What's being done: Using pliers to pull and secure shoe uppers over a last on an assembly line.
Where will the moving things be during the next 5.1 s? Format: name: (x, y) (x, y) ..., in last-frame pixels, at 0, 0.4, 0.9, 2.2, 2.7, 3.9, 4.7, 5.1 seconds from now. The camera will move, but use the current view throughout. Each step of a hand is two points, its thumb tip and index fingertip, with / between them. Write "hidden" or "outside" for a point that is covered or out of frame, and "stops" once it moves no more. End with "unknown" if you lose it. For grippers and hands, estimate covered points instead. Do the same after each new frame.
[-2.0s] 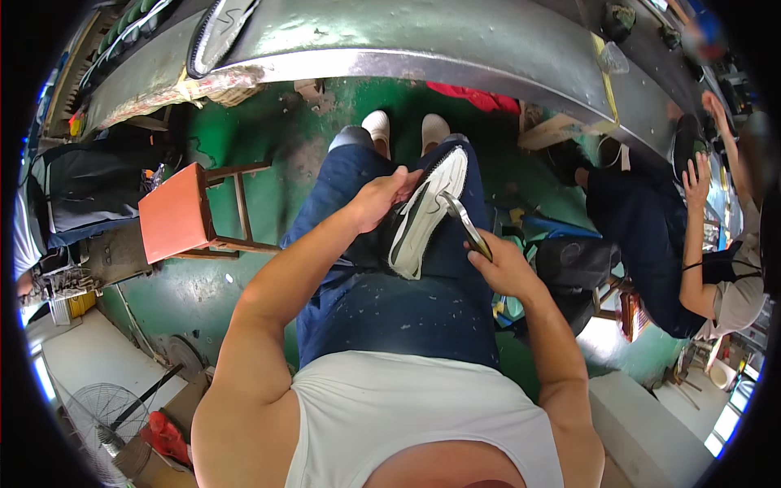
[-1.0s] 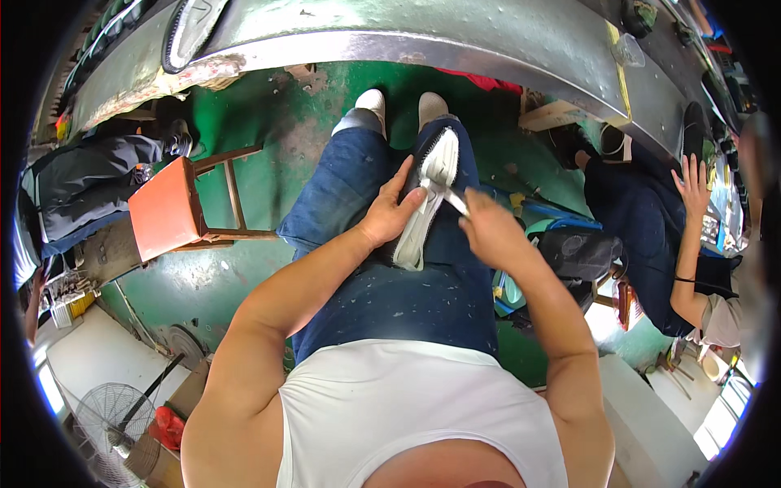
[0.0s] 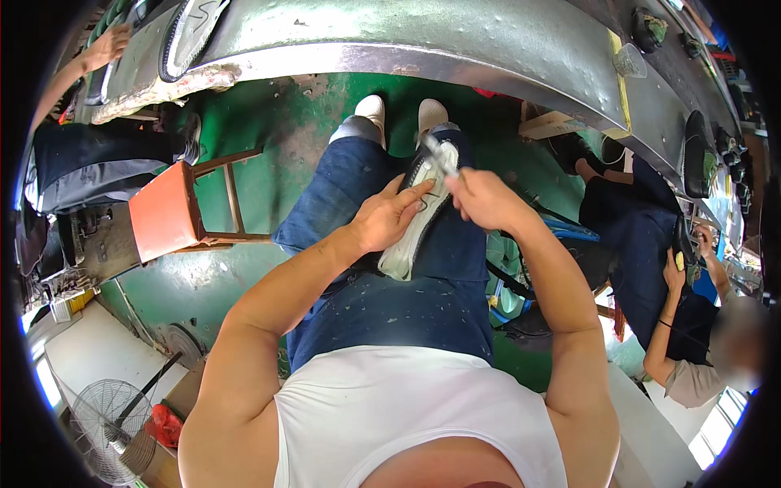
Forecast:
metal lasting pliers: (444, 165) (452, 194) (432, 249) (462, 232) (450, 261) stops
black shoe on green last: (417, 210) (420, 212) (424, 209) (412, 205) (423, 75) (435, 76) (479, 74) outside
left hand: (412, 206)/(423, 177) (423, 205)/(405, 169) (428, 211)/(413, 177) (401, 229)/(394, 188) (371, 49)/(454, 67) (384, 47)/(464, 61) (454, 71)/(472, 84) outside
right hand: (449, 175)/(461, 196) (450, 216)/(461, 224) (441, 274)/(452, 259) (458, 257)/(463, 267) (457, 246)/(477, 199) (441, 171)/(466, 145) (507, 127)/(530, 67) outside

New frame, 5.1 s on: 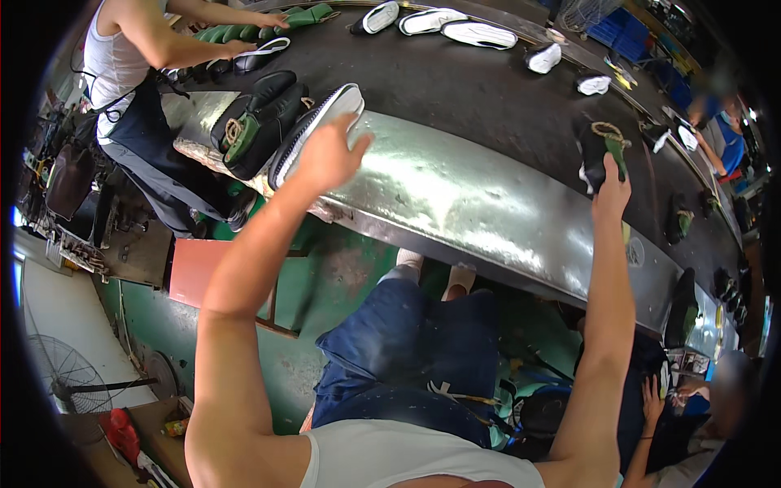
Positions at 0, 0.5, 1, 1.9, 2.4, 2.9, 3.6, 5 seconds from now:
metal lasting pliers: (458, 395) (458, 395) (486, 381) (450, 358) (450, 330) (478, 306) (597, 262) (570, 271)
black shoe on green last: (600, 152) (604, 172) stops
black shoe on green last: (315, 128) (325, 138) (410, 295) (423, 352) (421, 347) (432, 343) (435, 348) (437, 367)
left hand: (368, 140)/(350, 119) (359, 105)/(350, 89) (407, 295)/(398, 238) (427, 318)/(437, 295) (430, 303)/(438, 287) (455, 295)/(459, 287) (438, 319)/(449, 285) (425, 340)/(429, 324)
right hand: (606, 157)/(606, 155) (496, 357)/(502, 352) (476, 411)/(480, 391) (448, 372)/(435, 371) (449, 342)/(454, 335) (466, 324)/(462, 324) (576, 282)/(578, 293) (453, 370)/(437, 380)

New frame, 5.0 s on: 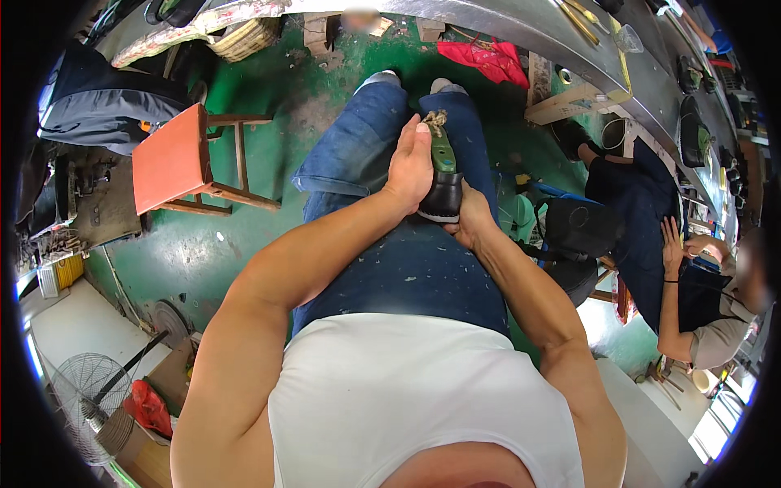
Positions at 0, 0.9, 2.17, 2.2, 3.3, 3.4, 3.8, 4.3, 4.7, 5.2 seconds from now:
metal lasting pliers: (576, 17) (576, 17) (546, 71) (536, 81) (435, 178) (448, 172) (469, 150) (468, 128) (492, 173) (508, 175)
black shoe on green last: (439, 168) (442, 133) (439, 153) (438, 153) (438, 154) (439, 154) (444, 152) (444, 153) (452, 142) (441, 137)
left hand: (418, 122)/(419, 116) (421, 84)/(441, 101) (434, 135)/(420, 135) (428, 135)/(420, 134) (405, 129)/(420, 136) (408, 132)/(418, 134) (427, 147)/(435, 118) (422, 165)/(417, 142) (421, 187)/(416, 129) (482, 97)/(465, 89)
right hand: (459, 172)/(442, 184) (438, 169)/(452, 106) (543, 80)/(535, 86) (533, 105)/(525, 107) (450, 210)/(458, 197) (463, 203)/(467, 188) (484, 177)/(492, 169) (469, 151)/(481, 155) (478, 198)/(479, 194) (495, 200)/(495, 199)

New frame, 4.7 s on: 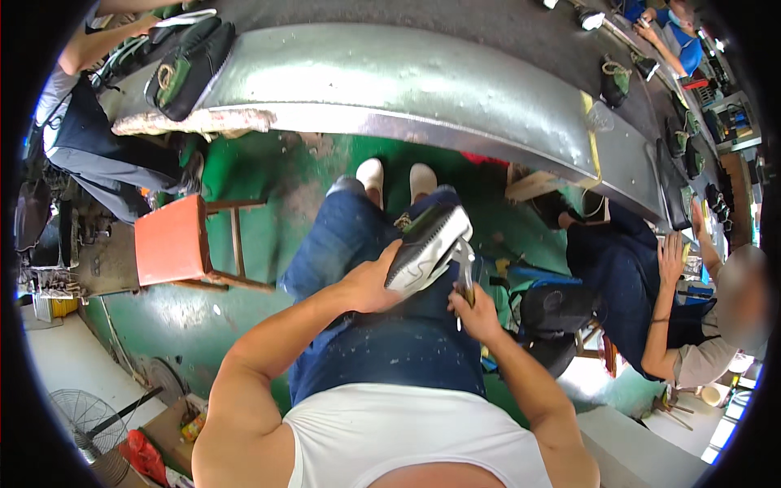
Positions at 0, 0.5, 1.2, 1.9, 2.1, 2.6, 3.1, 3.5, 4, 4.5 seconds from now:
metal lasting pliers: (465, 273) (480, 273) (444, 270) (462, 260) (448, 264) (461, 275) (450, 237) (437, 266) (463, 283) (436, 312)
black shoe on green last: (427, 250) (416, 248) (425, 264) (431, 259) (426, 256) (430, 257) (428, 262) (428, 263) (422, 257) (442, 142)
left hand: (399, 294)/(394, 238) (453, 210)/(439, 197) (408, 253)/(409, 246) (423, 267)/(413, 226) (419, 264)/(414, 224) (425, 260)/(440, 231) (426, 272)/(436, 238) (412, 291)/(403, 243) (404, 282)/(402, 240) (400, 116)/(458, 133)
right hand: (453, 296)/(455, 291) (469, 296)/(470, 294) (462, 296)/(469, 288) (469, 271)/(475, 262) (442, 280)/(445, 283) (468, 284)/(453, 291) (460, 251)/(465, 267) (445, 283)/(457, 285) (460, 299)/(456, 303) (450, 320)/(463, 314)

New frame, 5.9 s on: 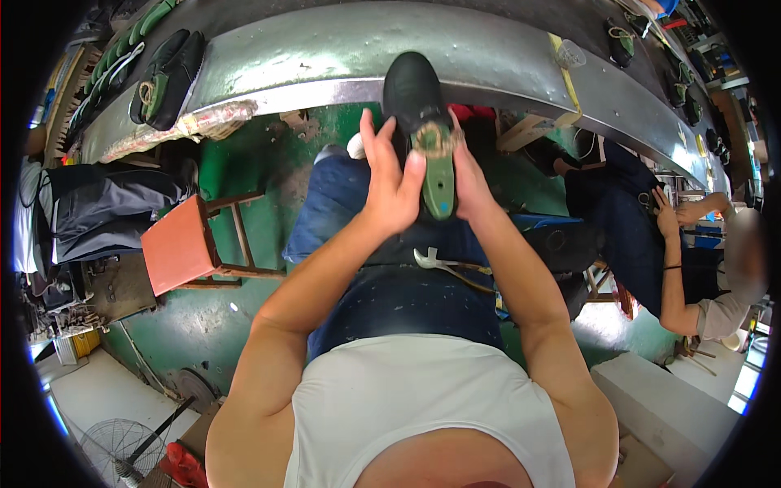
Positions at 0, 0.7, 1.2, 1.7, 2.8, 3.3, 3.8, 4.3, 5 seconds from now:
metal lasting pliers: (449, 267) (449, 267) (449, 267) (449, 267) (449, 267) (449, 267) (449, 267) (445, 264) (434, 213)
black shoe on green last: (422, 134) (416, 221) (401, 186) (534, 1) (561, 5) stops
black shoe on green last: hidden hidden hidden outside outside outside (406, 149) (405, 231) (380, 211)
black shoe on green last: hidden hidden hidden outside outside (280, 21) (269, 47) stops
left hand: (415, 157)/(385, 119) (395, 185)/(407, 187) (395, 221)/(389, 183) (377, 82)/(375, 60) outside (293, 87)/(249, 46) (408, 203)/(357, 137) (456, 206)/(430, 168) (374, 172)/(379, 146)
right hand: (454, 135)/(435, 121) (425, 197)/(403, 205) (405, 257)/(419, 192) outside outside outside (513, 157)/(498, 175) (457, 280)/(459, 255) (431, 243)/(423, 231)

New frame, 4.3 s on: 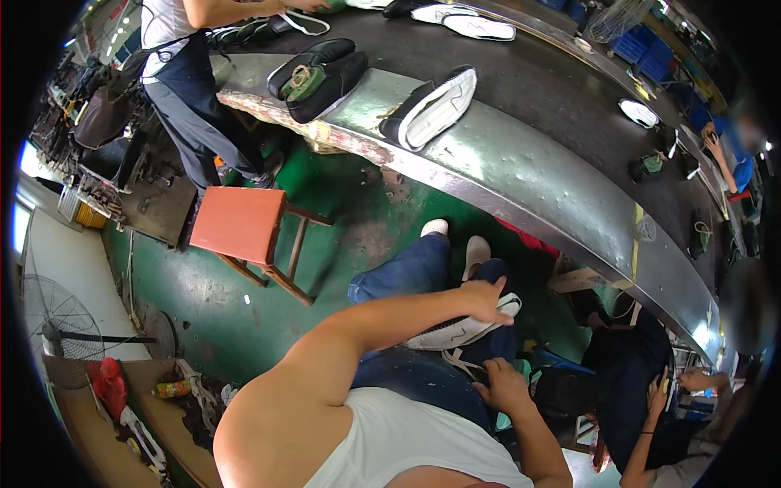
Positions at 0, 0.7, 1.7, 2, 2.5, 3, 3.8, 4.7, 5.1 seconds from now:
metal lasting pliers: (467, 367) (481, 323) (471, 305) (475, 277) (490, 312) (487, 350) (484, 327) (490, 315) (511, 358)
black shoe on green last: (461, 327) (466, 306) (453, 296) (452, 297) (464, 307) (478, 316) (478, 308) (483, 310) (504, 293)
left hand: (506, 323)/(498, 282) (466, 269)/(476, 249) (460, 253)/(461, 245) (455, 269)/(460, 248) (441, 306)/(449, 277) (443, 337)/(454, 302) (453, 307)/(455, 292) (450, 324)/(444, 296) (455, 313)/(483, 278)
right hand: (477, 384)/(489, 365) (481, 347)/(476, 333) (480, 327)/(484, 322) (474, 294)/(481, 296) (471, 330)/(479, 322) (494, 365)/(500, 350) (495, 343)/(503, 323) (493, 331)/(497, 329) (497, 363)/(502, 356)

